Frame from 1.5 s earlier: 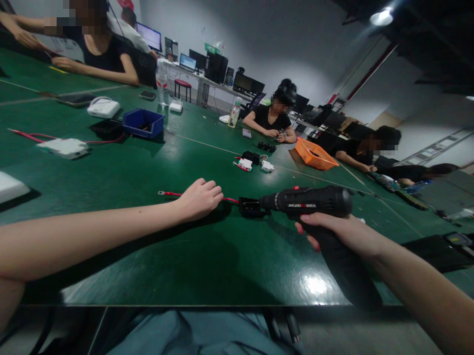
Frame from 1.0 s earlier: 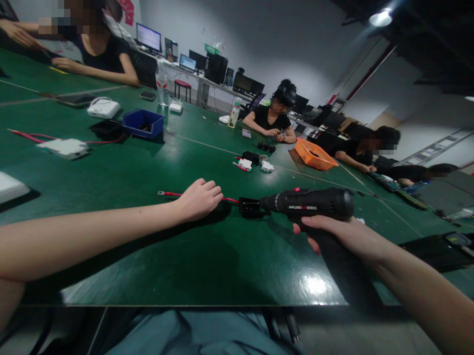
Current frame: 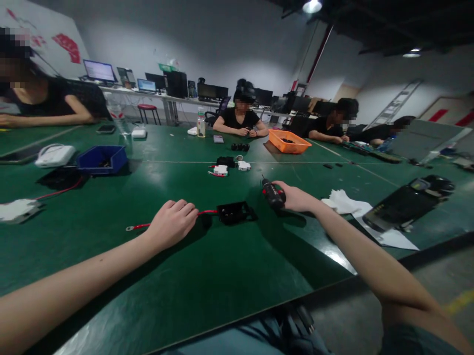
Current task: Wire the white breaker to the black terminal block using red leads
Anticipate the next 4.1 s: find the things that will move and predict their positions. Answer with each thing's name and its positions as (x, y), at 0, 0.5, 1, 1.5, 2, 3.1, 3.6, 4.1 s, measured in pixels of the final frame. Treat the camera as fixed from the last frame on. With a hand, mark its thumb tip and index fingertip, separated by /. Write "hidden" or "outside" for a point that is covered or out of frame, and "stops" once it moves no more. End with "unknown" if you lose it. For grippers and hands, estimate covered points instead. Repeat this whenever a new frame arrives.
black cordless screwdriver: (274, 195) (277, 194) (278, 195) (276, 198) (284, 202) stops
right hand: (278, 207)/(271, 184) (280, 204)/(277, 186) (284, 206)/(280, 186) (269, 206)/(263, 195) (266, 206)/(260, 203) unknown

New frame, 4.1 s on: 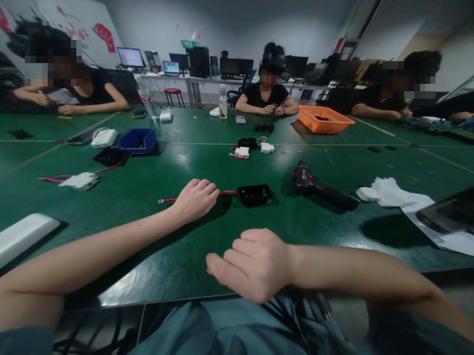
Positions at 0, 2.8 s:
left hand: (215, 197)/(216, 195) (246, 273)/(263, 233)
right hand: (214, 273)/(221, 264) (219, 258)/(210, 244)

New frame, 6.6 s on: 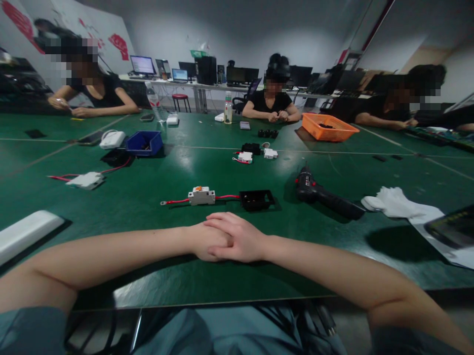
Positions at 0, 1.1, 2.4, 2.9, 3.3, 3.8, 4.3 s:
white breaker with attached red leads: (201, 196) (199, 192) (184, 183) (157, 186) stops
black terminal block with lead: (256, 200) (258, 200) (233, 176) (184, 155) (177, 154) stops
left hand: (230, 254)/(238, 247) (241, 209)/(245, 196) (223, 183)/(219, 178) (180, 163)/(173, 162) (175, 161)/(166, 162) (174, 160)/(168, 163) (183, 161)/(176, 149)
right hand: (211, 255)/(202, 228) (217, 279)/(214, 270) (216, 273)/(213, 268) (214, 270)/(210, 266) (213, 269)/(209, 266) (214, 269)/(208, 265) (220, 239)/(218, 236)

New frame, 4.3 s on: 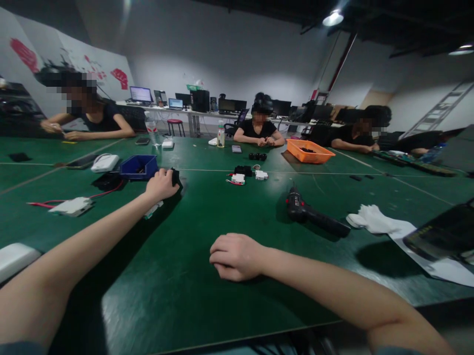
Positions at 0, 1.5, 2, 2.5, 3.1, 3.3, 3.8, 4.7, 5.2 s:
white breaker: (238, 178) (238, 178) (237, 180) (231, 214) (233, 225) stops
black terminal block: (244, 171) (244, 171) (244, 171) (244, 171) (244, 171) (244, 171) (244, 171) (239, 170) (241, 195)
short red lead: hidden hidden hidden (222, 175) (227, 173) (227, 174) (227, 196) (238, 243) (238, 243)
right hand: (217, 265)/(214, 262) (226, 196)/(230, 193) (236, 187)/(237, 182) (234, 230)/(229, 218) (231, 177)/(230, 172) (231, 176)/(229, 173) (228, 198)/(227, 199) (240, 173)/(241, 167) (241, 196)/(241, 190)

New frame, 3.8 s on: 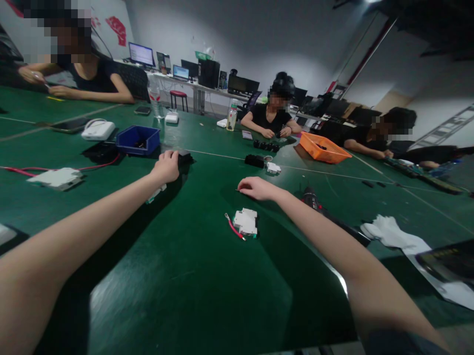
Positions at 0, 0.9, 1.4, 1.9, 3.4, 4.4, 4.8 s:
black terminal block with lead: (185, 160) (185, 165) (185, 164) (182, 163) (182, 172) (173, 173) (173, 173)
black terminal block: (255, 160) (251, 160) (254, 189) (251, 192) (245, 229) stops
short red lead: (241, 189) (253, 244) stops
left hand: (177, 170)/(179, 153) (178, 168)/(179, 154) (183, 167)/(179, 156) (190, 164)/(179, 159) (189, 161)/(179, 165) (158, 195)/(158, 185) (155, 202)/(156, 183)
right hand: (241, 191)/(239, 191) (253, 163)/(254, 157) (256, 190)/(255, 183) (254, 196)/(251, 188) (249, 231)/(239, 217) (254, 218)/(245, 209) (252, 219)/(244, 210)

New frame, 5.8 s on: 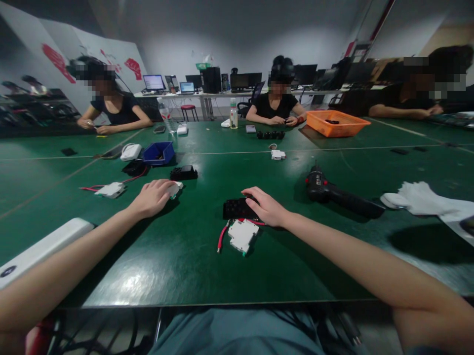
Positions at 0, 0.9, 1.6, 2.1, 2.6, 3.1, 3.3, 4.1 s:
white breaker with attached red leads: (176, 189) (209, 176) (254, 160) stops
black terminal block with lead: (184, 174) (218, 164) (262, 150) (256, 150) stops
white breaker: (243, 235) (243, 235) (243, 235) (243, 235) (243, 235) (243, 235) (243, 235) (256, 235)
black terminal block: (240, 208) (247, 210) (252, 207) (246, 203) (272, 191) stops
short red lead: (221, 236) (221, 236) (221, 236) (221, 236) (221, 236) (221, 236) (221, 236) (231, 242)
short red lead: (255, 222) (255, 222) (255, 222) (255, 222) (255, 222) (251, 219) (266, 208) (259, 205)
left hand: (170, 193)/(177, 184) (211, 170)/(208, 161) (256, 151)/(254, 146) (223, 201)/(228, 193) (227, 225)/(229, 220) (220, 225)/(231, 220) (222, 228)/(231, 222) (224, 236)/(226, 231)
right hand: (247, 200)/(240, 195) (249, 199)/(243, 194) (251, 199)/(245, 195) (246, 211)/(241, 197) (278, 196)/(276, 182) (263, 221)/(259, 221) (277, 212)/(276, 212) (265, 248)/(258, 224)

